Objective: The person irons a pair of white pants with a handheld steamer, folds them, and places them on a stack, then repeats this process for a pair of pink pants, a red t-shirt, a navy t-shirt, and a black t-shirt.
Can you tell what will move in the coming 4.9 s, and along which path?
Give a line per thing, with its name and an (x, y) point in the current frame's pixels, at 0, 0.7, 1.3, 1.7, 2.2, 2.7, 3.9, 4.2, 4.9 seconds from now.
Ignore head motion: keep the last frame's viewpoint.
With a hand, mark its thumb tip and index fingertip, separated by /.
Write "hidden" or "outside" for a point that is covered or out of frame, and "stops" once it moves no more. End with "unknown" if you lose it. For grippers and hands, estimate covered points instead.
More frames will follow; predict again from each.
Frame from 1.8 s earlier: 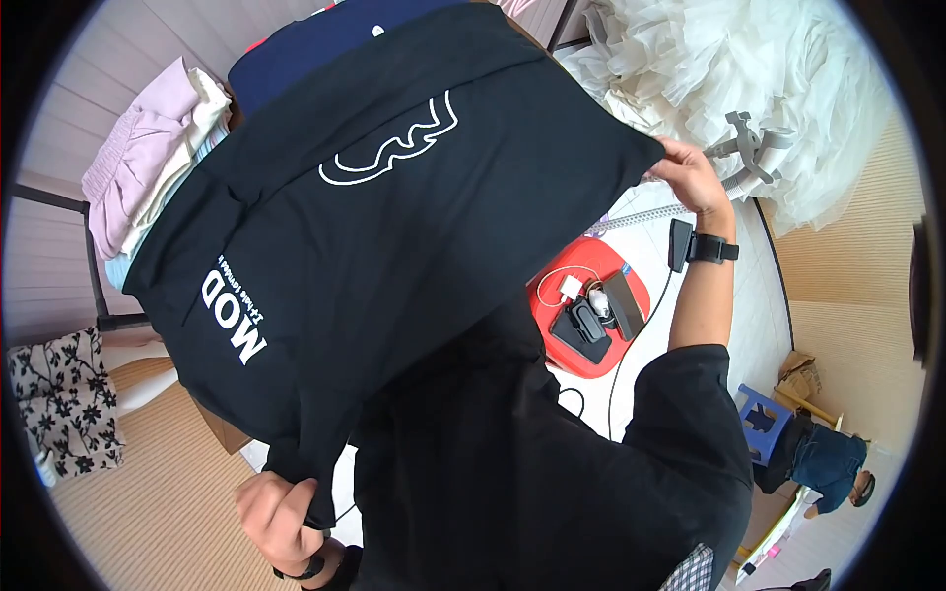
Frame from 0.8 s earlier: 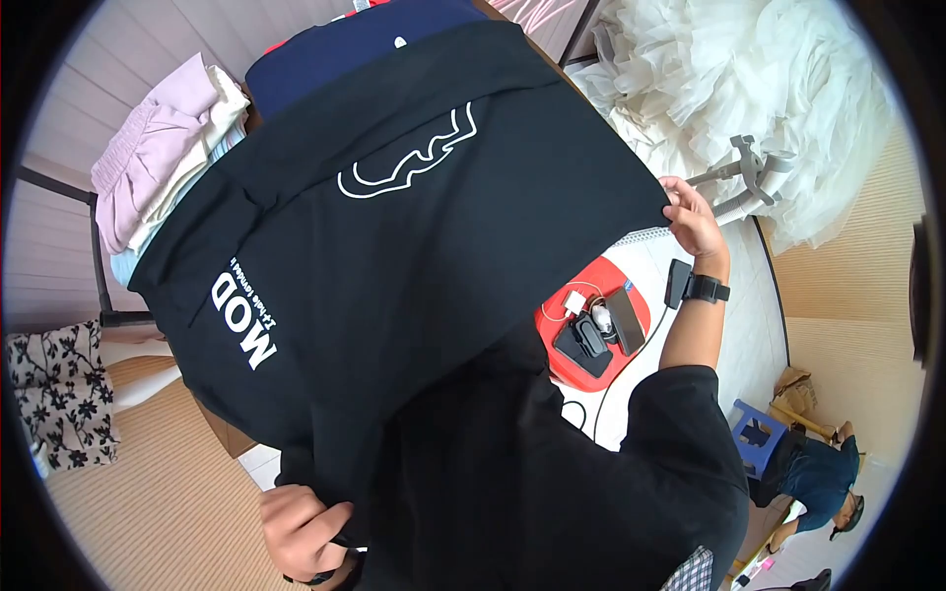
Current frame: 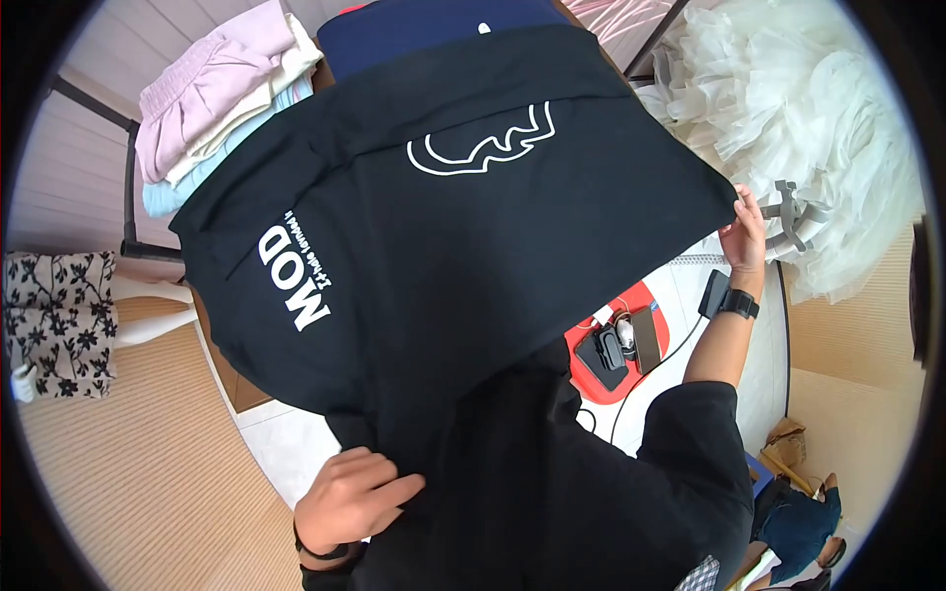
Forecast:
black t-shirt with white print: (443, 222) (430, 213) (422, 216) (398, 194) (390, 187) (392, 199) (334, 208) (330, 214) (303, 220)
left hand: (394, 500)/(413, 481) (317, 436)/(320, 411) (364, 467)/(379, 449) (281, 231)/(272, 204) (253, 321)/(243, 312) (244, 246)/(229, 230) (252, 343)/(229, 320) (261, 365)/(241, 342) (245, 302)/(228, 267)
right hand: (736, 199)/(733, 185) (714, 209)/(710, 193) (730, 191)/(728, 181) (668, 127)/(667, 118) (710, 148)/(709, 131) (676, 130)/(676, 122) (299, 150)/(299, 143) (292, 152)/(282, 145) (330, 302)/(269, 313)

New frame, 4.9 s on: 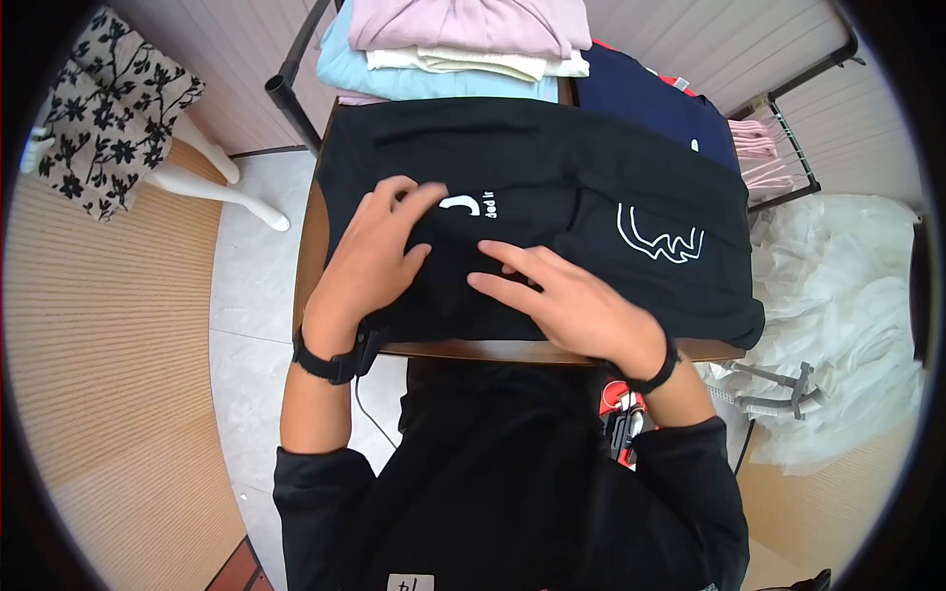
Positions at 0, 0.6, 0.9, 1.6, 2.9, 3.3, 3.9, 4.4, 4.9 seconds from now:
black t-shirt with white print: (569, 225) (582, 228) (585, 225) (574, 222) (636, 241) (642, 247) (646, 245) stops
left hand: (423, 246)/(435, 201) (415, 225)/(411, 207) (397, 214)/(393, 212) (357, 219)/(330, 220) (471, 235)/(468, 182) (585, 234)/(581, 226) (563, 245)/(543, 239) (549, 223)/(529, 227) (555, 237)/(536, 232)
right hand: (541, 305)/(479, 282) (589, 321)/(584, 289) (645, 267)/(647, 260) (721, 278)/(728, 277) (751, 315)/(757, 304) (776, 284)/(777, 273) (740, 345)/(752, 321) (763, 333)/(766, 328) (764, 307)/(766, 292)

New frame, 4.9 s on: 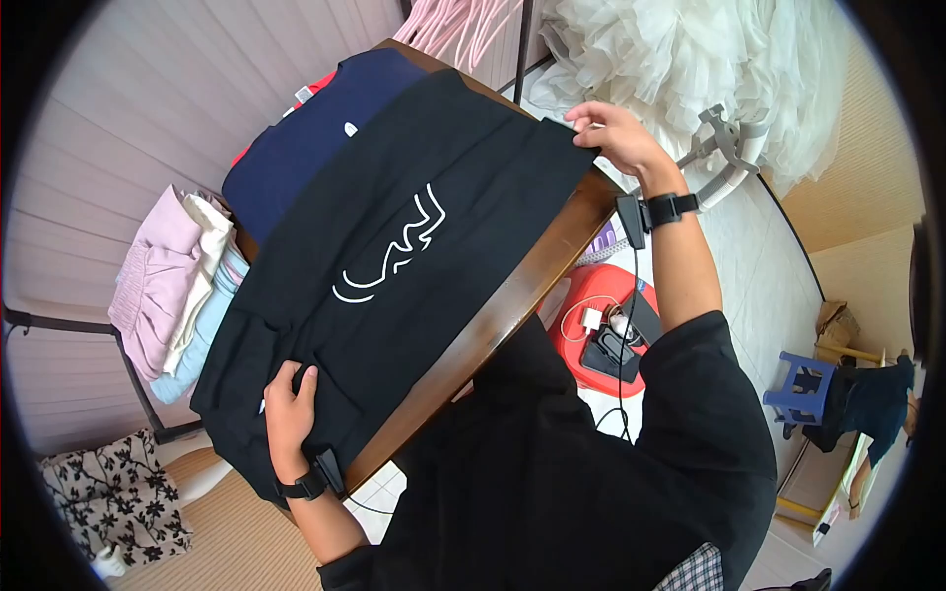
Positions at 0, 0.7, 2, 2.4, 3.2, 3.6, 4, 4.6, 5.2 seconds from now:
black t-shirt with white print: (370, 288) (366, 283) (370, 286) (383, 268) (393, 262) (380, 265) (375, 279) (315, 331) (297, 363)
left hand: (312, 369)/(303, 377) (351, 331)/(330, 312) (575, 220)/(577, 197) (436, 74)/(429, 59) (419, 229)/(404, 215) (380, 315)/(367, 312) (343, 338)/(329, 333) (274, 493)/(267, 491) (289, 508)/(268, 503)
right hand: (576, 139)/(567, 120) (538, 141)/(519, 107) (520, 95)/(522, 97) (572, 165)/(580, 126) (562, 131)/(558, 102) (560, 113)/(554, 108) (561, 142)/(545, 114) (530, 217)/(519, 197) (436, 298)/(428, 289)

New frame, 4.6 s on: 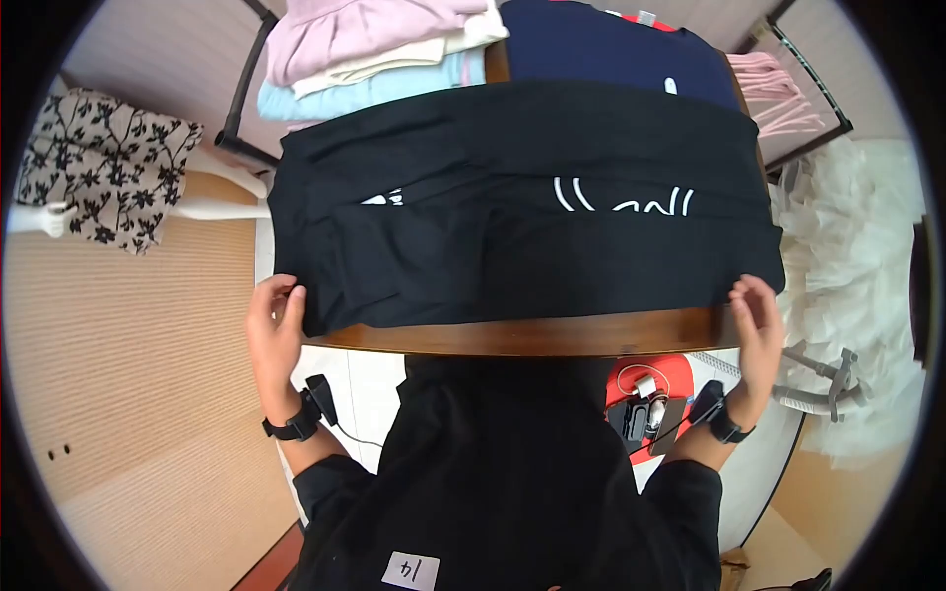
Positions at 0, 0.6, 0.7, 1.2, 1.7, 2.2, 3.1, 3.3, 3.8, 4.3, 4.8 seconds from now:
black t-shirt with white print: (529, 199) (470, 205) (471, 205) (463, 211) (455, 208) (462, 211) (455, 208) (446, 210) (422, 219) (429, 217) (446, 216)
left hand: (298, 290)/(291, 281) (292, 312)/(276, 291) (288, 314)/(275, 295) (323, 244)/(313, 231) (320, 248)/(314, 230) (325, 221)/(319, 217) (312, 321)/(301, 314) (301, 324)/(299, 316) (306, 336)/(296, 333) (306, 319)/(302, 324) (360, 261)/(341, 226)
right hand: (737, 299)/(743, 278) (632, 278)/(630, 264) (640, 273)/(640, 262) (559, 277)/(562, 246) (476, 240)/(460, 203) (477, 169)/(467, 163) (492, 180)/(485, 172) (495, 181)/(486, 172) (506, 175)/(494, 165) (443, 206)/(447, 173) (460, 166)/(453, 153)

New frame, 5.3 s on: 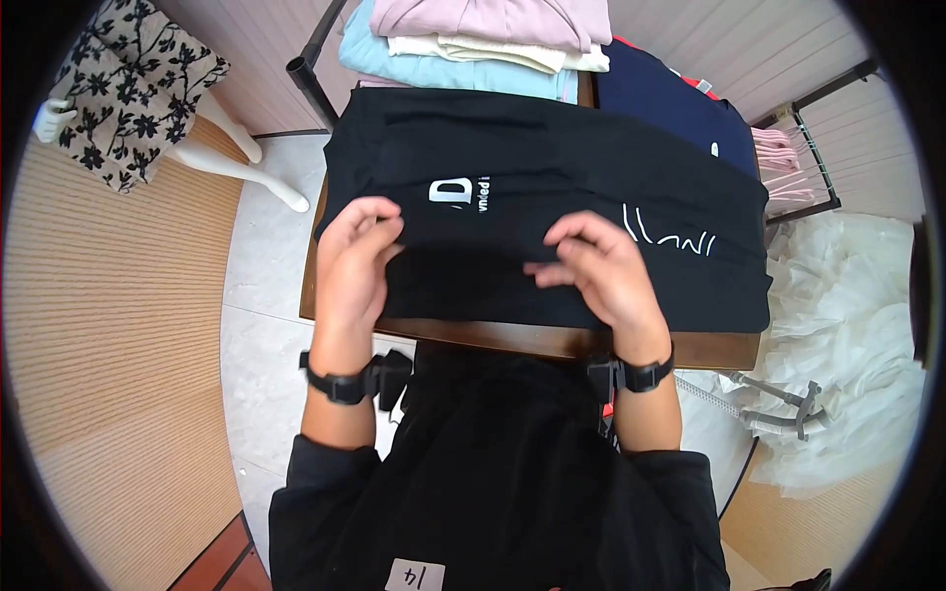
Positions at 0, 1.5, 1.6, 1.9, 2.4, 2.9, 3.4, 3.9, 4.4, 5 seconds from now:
black t-shirt with white print: (565, 216) (595, 224) (562, 226) (574, 224) (618, 233) (601, 225) (567, 218) (550, 208) (598, 207) (635, 230)
left hand: (396, 221)/(393, 210) (446, 317)/(449, 260) (434, 318)/(440, 261) (561, 303)/(571, 270) (772, 318)/(771, 286) (774, 306)/(764, 303) (629, 316)/(631, 323) (630, 230)/(630, 217) (655, 133)/(660, 129) (644, 97)/(646, 90)
right hand: (565, 242)/(555, 232) (760, 322)/(772, 332) (750, 324)/(760, 328) (751, 327)/(758, 330) (783, 296)/(783, 292) (777, 224)/(772, 218) (638, 166)/(639, 126) (708, 239)/(719, 222) (639, 321)/(638, 283) (641, 357)/(651, 353)

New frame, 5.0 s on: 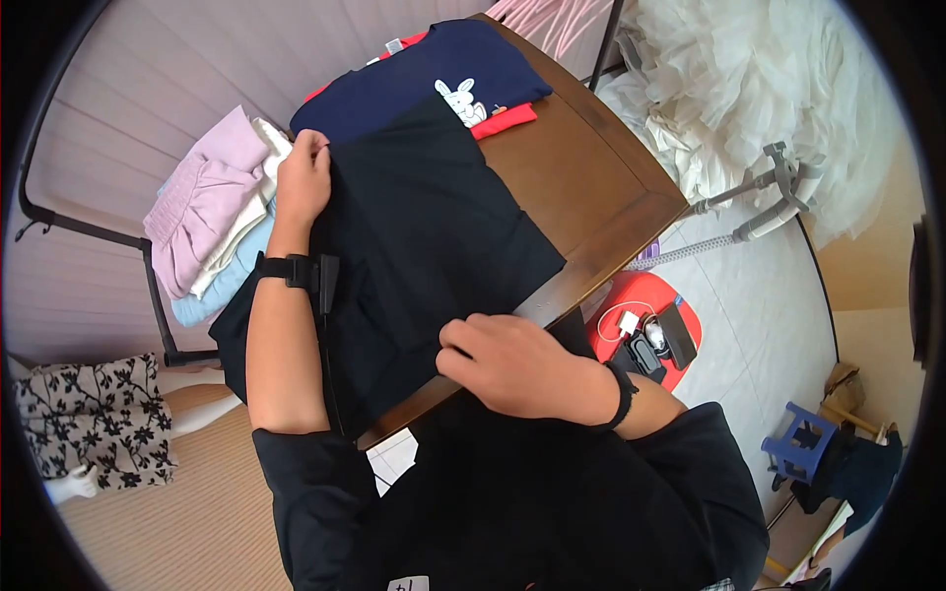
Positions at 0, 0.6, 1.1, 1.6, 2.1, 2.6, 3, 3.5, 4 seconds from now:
black t-shirt with white print: (381, 273) (395, 253) (419, 240) (418, 242) (389, 260) (368, 280) (343, 296) (337, 320) (357, 305)
left hand: (323, 148)/(321, 141) (429, 100)/(413, 98) (412, 76)/(400, 89) (416, 99)/(399, 106) (443, 351)/(433, 344) (368, 395)/(358, 388) (373, 402)/(339, 378) (298, 439)/(270, 441) (422, 399)/(406, 382)
right hand: (469, 368)/(464, 364) (565, 275)/(569, 261) (582, 290)/(590, 287) (572, 280)/(580, 255) (577, 247)/(575, 236) (563, 292)/(535, 256) (495, 311)/(476, 302) (492, 353)/(474, 354) (486, 224)/(470, 163)

